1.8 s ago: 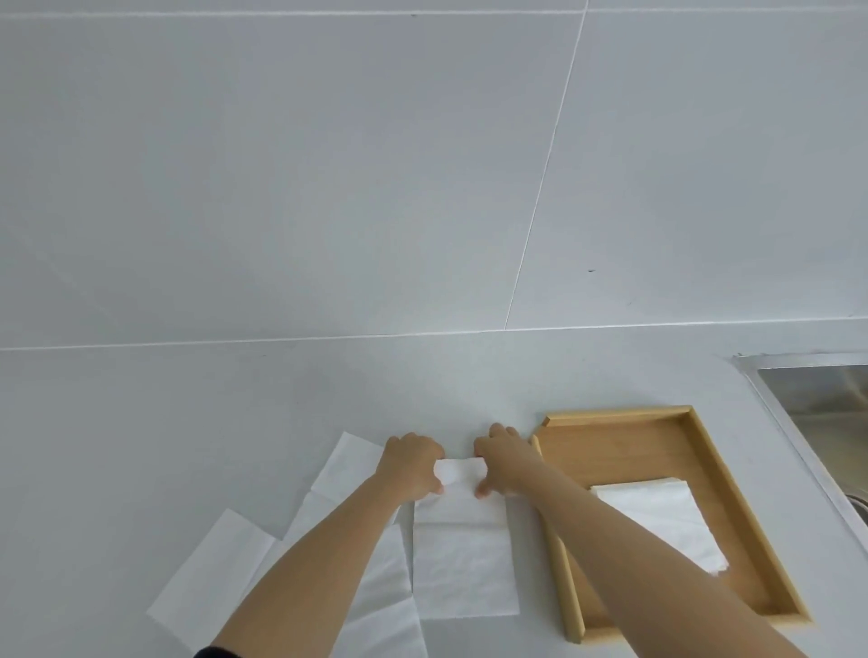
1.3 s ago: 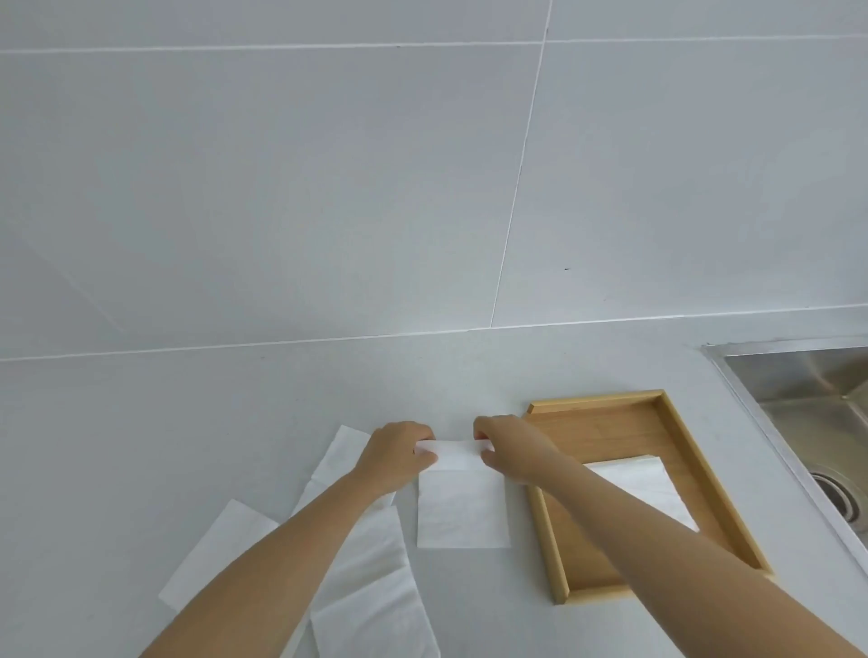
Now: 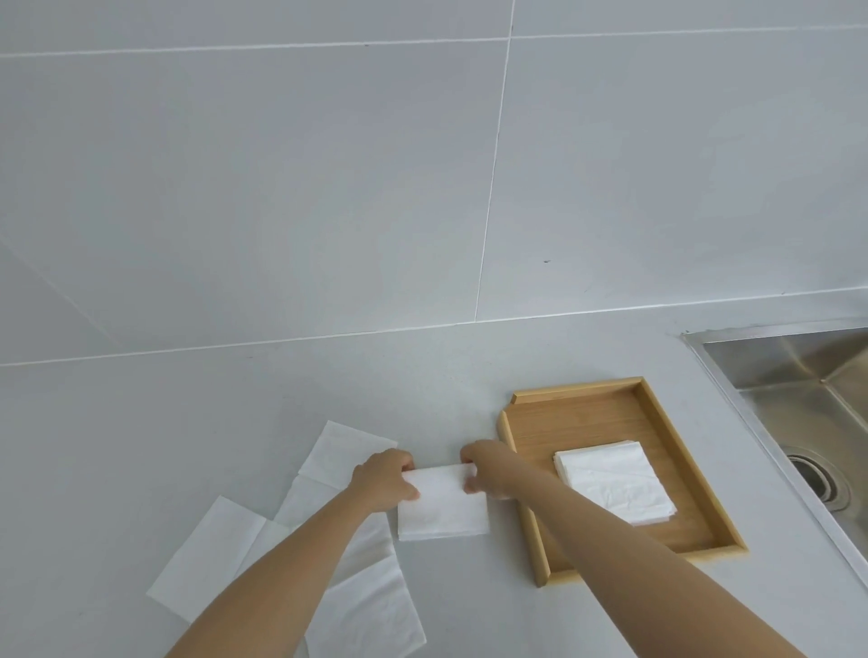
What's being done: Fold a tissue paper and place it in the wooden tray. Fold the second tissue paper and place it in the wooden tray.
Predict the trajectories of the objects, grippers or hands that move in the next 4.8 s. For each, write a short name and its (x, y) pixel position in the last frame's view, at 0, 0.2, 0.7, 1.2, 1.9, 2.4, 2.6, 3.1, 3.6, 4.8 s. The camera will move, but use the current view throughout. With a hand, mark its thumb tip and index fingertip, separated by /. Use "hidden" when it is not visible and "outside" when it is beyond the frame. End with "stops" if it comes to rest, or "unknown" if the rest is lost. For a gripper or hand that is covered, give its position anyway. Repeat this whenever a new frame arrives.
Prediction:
white tissue paper: (442, 502) (459, 469) (595, 448) (599, 479) (618, 484) stops
white tissue paper: (364, 577) (364, 577) (364, 577) (364, 577) (364, 577) (364, 577) (364, 577) (353, 595) (346, 590) (449, 531)
left hand: (416, 491)/(410, 485) (427, 458)/(424, 448) (558, 442)/(564, 439) (566, 483)/(556, 456) (522, 457)/(498, 415) (328, 494)/(300, 436) (296, 528)/(273, 467) (326, 547)/(322, 492) (315, 502)/(321, 509) (406, 492)/(417, 484)
right hand: (465, 482)/(463, 470) (486, 455)/(489, 448) (616, 441)/(620, 427) (625, 466)/(609, 443) (590, 425)/(603, 362) (387, 477)/(403, 396) (355, 511)/(358, 435) (363, 534)/(366, 487) (377, 499)/(380, 495) (489, 499)/(482, 487)

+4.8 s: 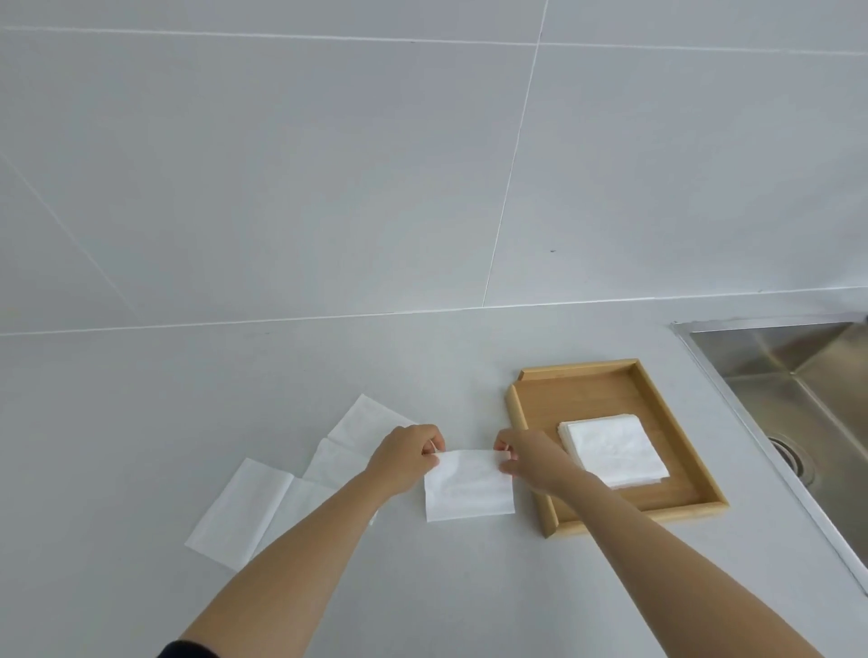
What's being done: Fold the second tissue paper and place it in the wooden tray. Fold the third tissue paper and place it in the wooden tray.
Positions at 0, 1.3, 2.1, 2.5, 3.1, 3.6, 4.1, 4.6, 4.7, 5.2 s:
white tissue paper: (469, 484) (507, 456) (618, 451) (610, 451) stops
left hand: (429, 452)/(437, 446) (474, 438)/(474, 445) (589, 425)/(584, 418) (591, 421)/(572, 398) (495, 403)/(443, 341) (318, 438)/(297, 377) (249, 525)/(199, 473) (224, 483)/(232, 490) (222, 466)/(234, 474) (237, 517)/(236, 507)
right hand: (504, 458)/(496, 450) (537, 429)/(547, 437) (649, 436)/(651, 428) (641, 438)/(630, 423) (555, 386)/(541, 321) (374, 437)/(382, 372) (250, 493)/(276, 425) (273, 470)/(254, 415) (282, 445)/(270, 416) (292, 484)/(294, 479)

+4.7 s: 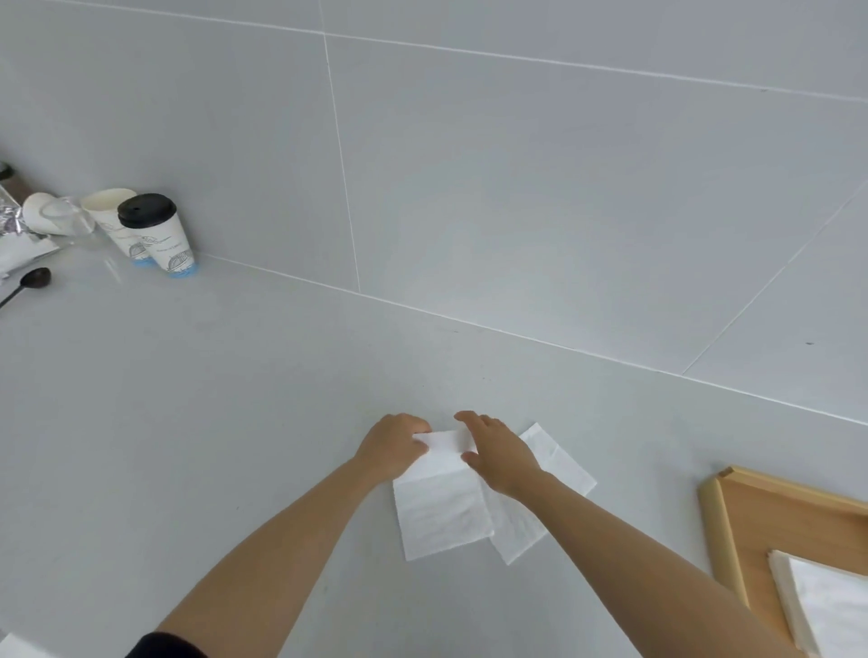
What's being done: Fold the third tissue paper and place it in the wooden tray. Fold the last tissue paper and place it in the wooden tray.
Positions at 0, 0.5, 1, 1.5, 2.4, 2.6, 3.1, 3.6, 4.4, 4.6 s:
white tissue paper: (441, 495) (437, 499) (437, 498) (437, 500) (702, 497) (779, 535) (851, 610) (837, 613) (858, 622) (858, 622)
left hand: (415, 446)/(425, 458) (415, 498)/(412, 486) (410, 488)/(407, 436) (411, 485)/(410, 476) (642, 462)/(667, 459) (727, 501)/(748, 498) (835, 599)/(820, 564) (823, 582)/(796, 547) (617, 450)/(621, 390) (569, 443)/(576, 386)
right hand: (467, 447)/(459, 414) (467, 489)/(466, 484) (461, 483)/(453, 436) (460, 472)/(458, 464) (744, 498)/(752, 468) (830, 552)/(835, 543) outside outside (664, 453)/(704, 403) (611, 452)/(650, 403)

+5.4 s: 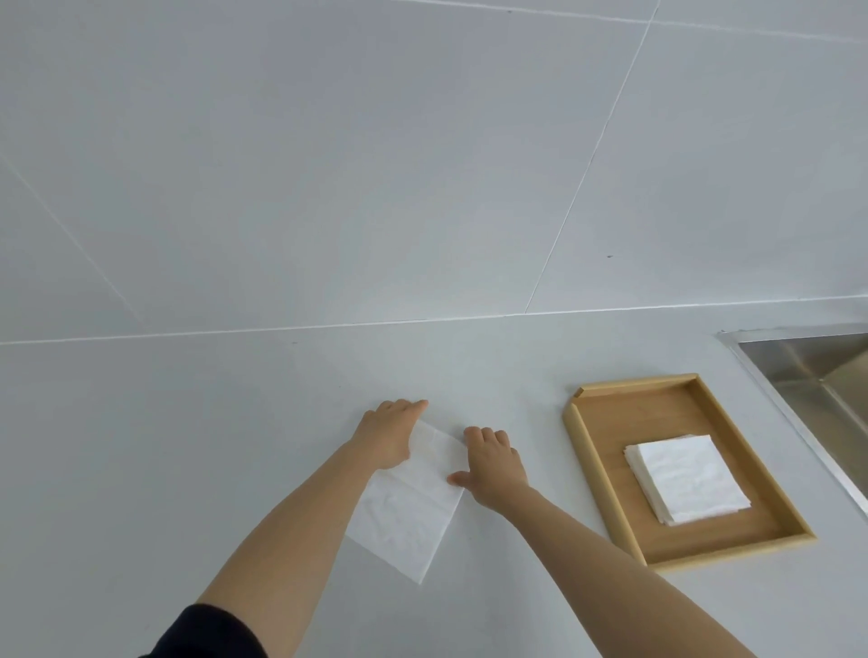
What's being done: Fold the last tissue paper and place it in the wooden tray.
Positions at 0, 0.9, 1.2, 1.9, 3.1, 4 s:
white tissue paper: (410, 499) (419, 487) (419, 503) (416, 499) (598, 439) (706, 480)
left hand: (404, 443)/(421, 394) (403, 445)/(403, 445) (403, 504)/(391, 497) (394, 486)/(402, 433) (544, 418)/(550, 403) (668, 472)/(653, 442)
right hand: (451, 473)/(468, 435) (470, 445)/(461, 445) (446, 515)/(452, 502) (442, 492)/(448, 442) (620, 419)/(620, 393) (730, 473)/(701, 434)

